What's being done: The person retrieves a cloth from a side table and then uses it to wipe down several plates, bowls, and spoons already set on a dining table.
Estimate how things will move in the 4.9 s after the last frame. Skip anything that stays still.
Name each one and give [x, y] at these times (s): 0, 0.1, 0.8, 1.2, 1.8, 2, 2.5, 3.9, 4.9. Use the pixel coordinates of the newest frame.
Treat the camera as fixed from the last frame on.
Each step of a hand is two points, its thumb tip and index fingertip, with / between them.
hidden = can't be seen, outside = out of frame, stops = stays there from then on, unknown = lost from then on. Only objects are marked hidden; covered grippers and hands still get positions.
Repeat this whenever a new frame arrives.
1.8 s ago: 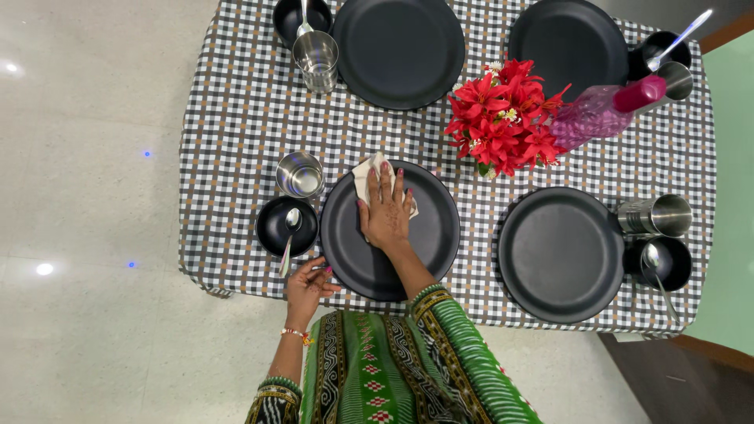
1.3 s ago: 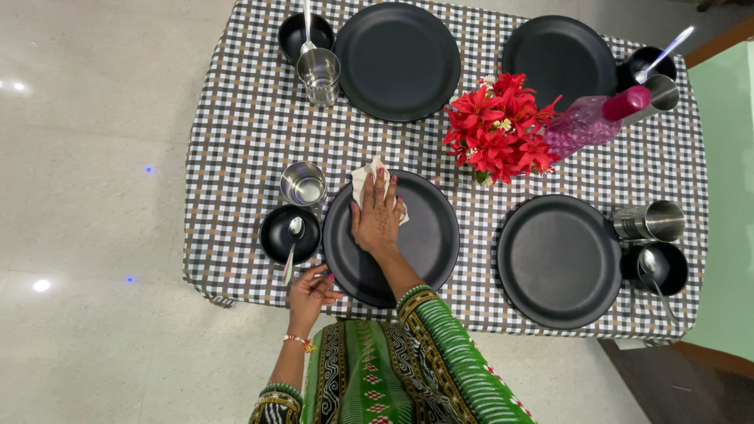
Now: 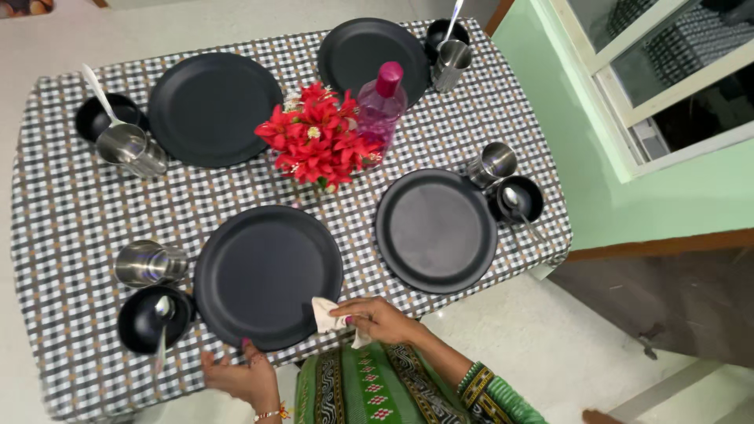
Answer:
cream cloth: [335, 318] [369, 293] [409, 206] [431, 244] [462, 209] [428, 183] [455, 214] [417, 180] [467, 232]
left hand: [245, 350]/[201, 356] [270, 340]/[228, 346] [400, 276]/[387, 257] [397, 271]/[387, 262] stops
right hand: [353, 322]/[335, 315] [383, 298]/[369, 287] [406, 221]/[400, 190] [431, 259]/[425, 227] [450, 226]/[468, 196] [418, 194]/[431, 166] [454, 234]/[452, 202] [411, 197]/[414, 163] [449, 249]/[476, 217]

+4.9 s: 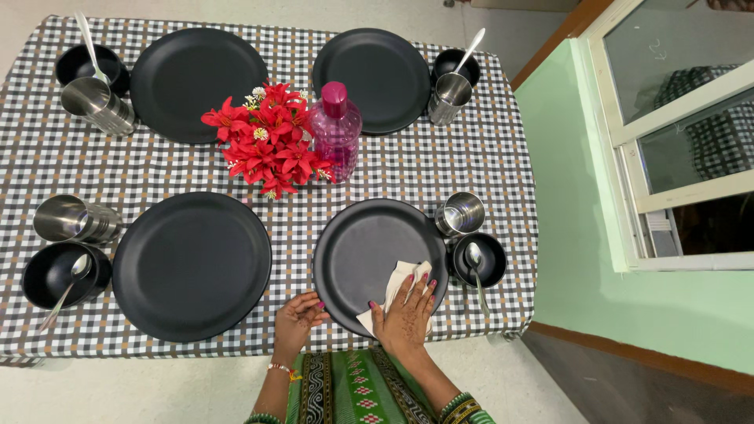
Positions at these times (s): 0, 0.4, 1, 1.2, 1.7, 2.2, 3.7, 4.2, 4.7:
cream cloth: [399, 287] [344, 242] [394, 230] [408, 270] [378, 226] [341, 259] [551, 275] [545, 268] [509, 267]
steel spoon: [477, 274] [477, 274] [477, 274] [477, 274] [477, 274] [477, 274] [493, 266] [563, 294] [538, 303]
left hand: [319, 302]/[319, 291] [319, 303]/[319, 291] [319, 301]/[319, 290] [322, 301]/[321, 290] [321, 305]/[320, 293] [313, 308]/[313, 295] [492, 292]/[498, 300] [539, 311]/[533, 326] [513, 321]/[507, 337]
right hand: [375, 300]/[415, 275] [338, 259]/[346, 226] [380, 244]/[399, 215] [391, 285]/[420, 256] [366, 243]/[381, 210] [339, 276]/[338, 243] [570, 269]/[545, 259] [544, 268]/[534, 249] [514, 265]/[510, 256]

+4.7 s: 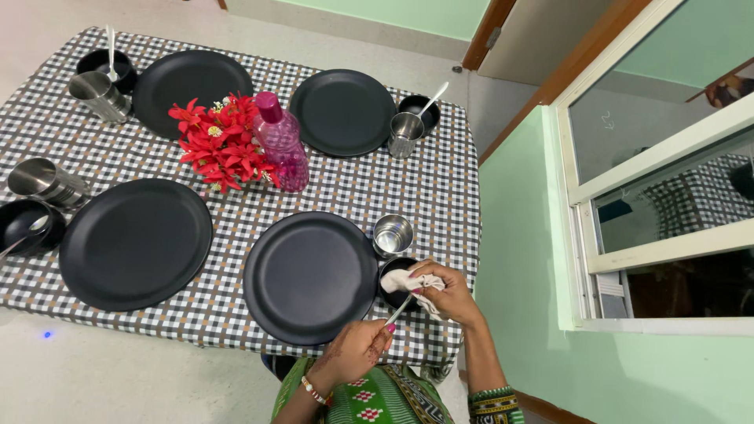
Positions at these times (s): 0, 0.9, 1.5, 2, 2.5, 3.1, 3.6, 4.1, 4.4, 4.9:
cream cloth: [412, 286] [307, 283] [337, 282] [430, 305] [378, 285] [320, 294] [304, 304] [309, 291] [331, 316] [302, 266]
steel spoon: [402, 307] [303, 268] [310, 278] [315, 296] [311, 301] hidden hidden hidden hidden hidden
small black bowl: [399, 280] [399, 280] [399, 280] [399, 280] [396, 285] [316, 299] [310, 295] [309, 293] [310, 301] [307, 294]
left hand: [389, 330]/[383, 346] [307, 320]/[309, 327] [310, 321]/[312, 333] [312, 327]/[320, 339] [317, 334]/[297, 349] [304, 295]/[309, 261] [273, 274]/[301, 275] [281, 267]/[308, 269] [272, 267]/[309, 270] [286, 271]/[304, 292]
right hand: [417, 286]/[414, 276] [314, 276]/[303, 286] [339, 276]/[344, 282] [438, 305]/[431, 306] [359, 316]/[383, 276] [308, 330]/[304, 310] [281, 359]/[308, 315] [280, 347]/[312, 299] [306, 349]/[300, 313] [291, 297]/[298, 277]

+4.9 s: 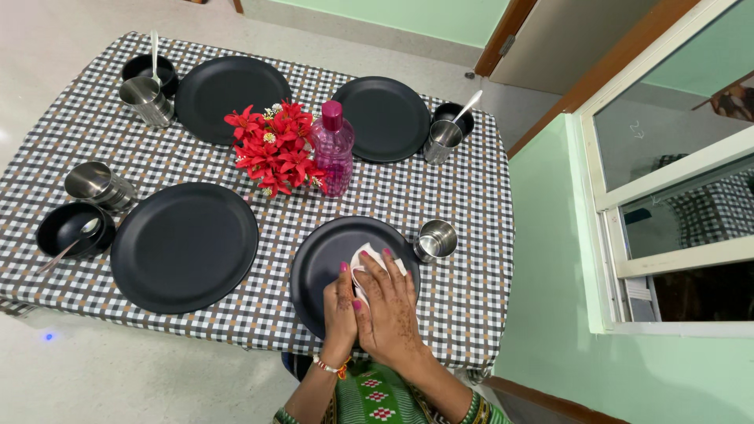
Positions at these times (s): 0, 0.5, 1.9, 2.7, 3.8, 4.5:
cream cloth: [371, 266] [384, 324] [428, 318] [469, 352] [485, 366] [545, 391]
steel spoon: hidden hidden [366, 301] [421, 330] [458, 301] [458, 301]
small black bowl: [359, 294] [370, 274] [437, 294] [451, 296] stops
left hand: [346, 271]/[361, 292] [337, 269]/[358, 261] [374, 323]/[360, 305] [427, 346]/[422, 338] [444, 360]/[436, 338] [514, 381]/[512, 373]
right hand: [363, 296]/[366, 277] [402, 271]/[386, 264] [412, 317]/[425, 312] [469, 326]/[471, 325] [497, 336]/[494, 330] [591, 381]/[564, 362]

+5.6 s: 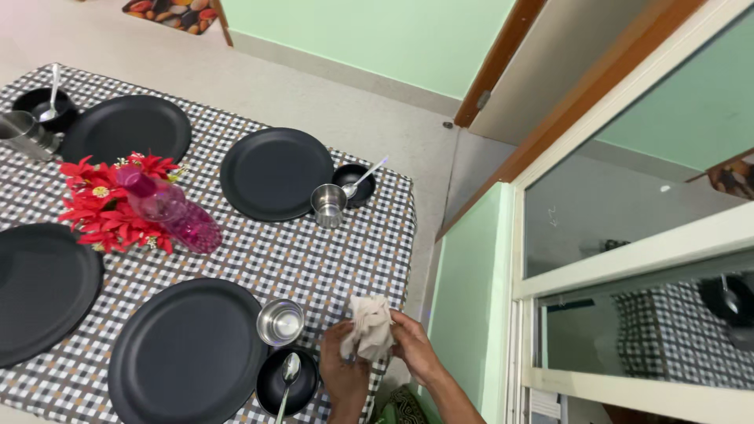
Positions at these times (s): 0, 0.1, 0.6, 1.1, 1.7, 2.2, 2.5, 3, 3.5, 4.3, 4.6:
cream cloth: [369, 326] [374, 308] [377, 223] [402, 114] [377, 103] [379, 103] [336, 73] [331, 126] [279, 140] [318, 165] [298, 183]
steel spoon: [365, 177] [365, 177] [365, 177] [365, 177] [365, 177] [359, 161] [353, 133] [365, 115] [317, 75] [314, 118] [320, 193]
left hand: [364, 348]/[351, 327] [368, 330]/[361, 305] [389, 240]/[380, 228] [404, 166]/[397, 157] [377, 136]/[384, 140] [372, 141]/[374, 136] [376, 125]/[386, 121] [378, 119]/[388, 122] [333, 101]/[333, 102] [330, 211]/[325, 219] [332, 275]/[331, 278]
right hand: [392, 322]/[377, 312] [398, 299]/[370, 302] [382, 213]/[363, 216] [401, 112]/[391, 104] [373, 105]/[362, 113] [378, 101]/[369, 113] [329, 59]/[323, 73] [331, 128]/[322, 131] [267, 137]/[271, 147] [325, 161]/[320, 175] [301, 181]/[289, 195]

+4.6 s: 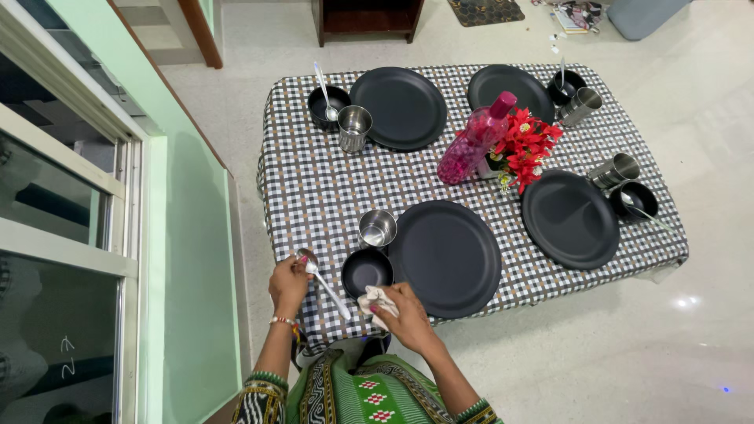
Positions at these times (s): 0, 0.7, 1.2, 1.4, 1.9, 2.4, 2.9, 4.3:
cream cloth: [377, 305] [347, 268] [336, 288] [338, 274] [332, 263] [344, 274] [333, 261] [345, 260]
steel spoon: [323, 281] [303, 236] stops
small black bowl: [366, 273] [357, 256] [331, 263] [329, 270] [325, 273] [311, 288] [317, 283] [336, 298]
left hand: [301, 262]/[304, 263] [319, 256]/[300, 243] [325, 254]/[336, 239] [325, 255]/[332, 243] [320, 250]/[332, 250] [308, 254]/[323, 258] [317, 257]/[335, 267] [333, 269]/[352, 275]
right hand: [373, 307]/[377, 289] [349, 290]/[345, 269] [350, 306]/[332, 288] [354, 280]/[333, 261] [344, 275]/[335, 258] [341, 314]/[320, 267] [336, 267]/[342, 243] [340, 272]/[336, 248]

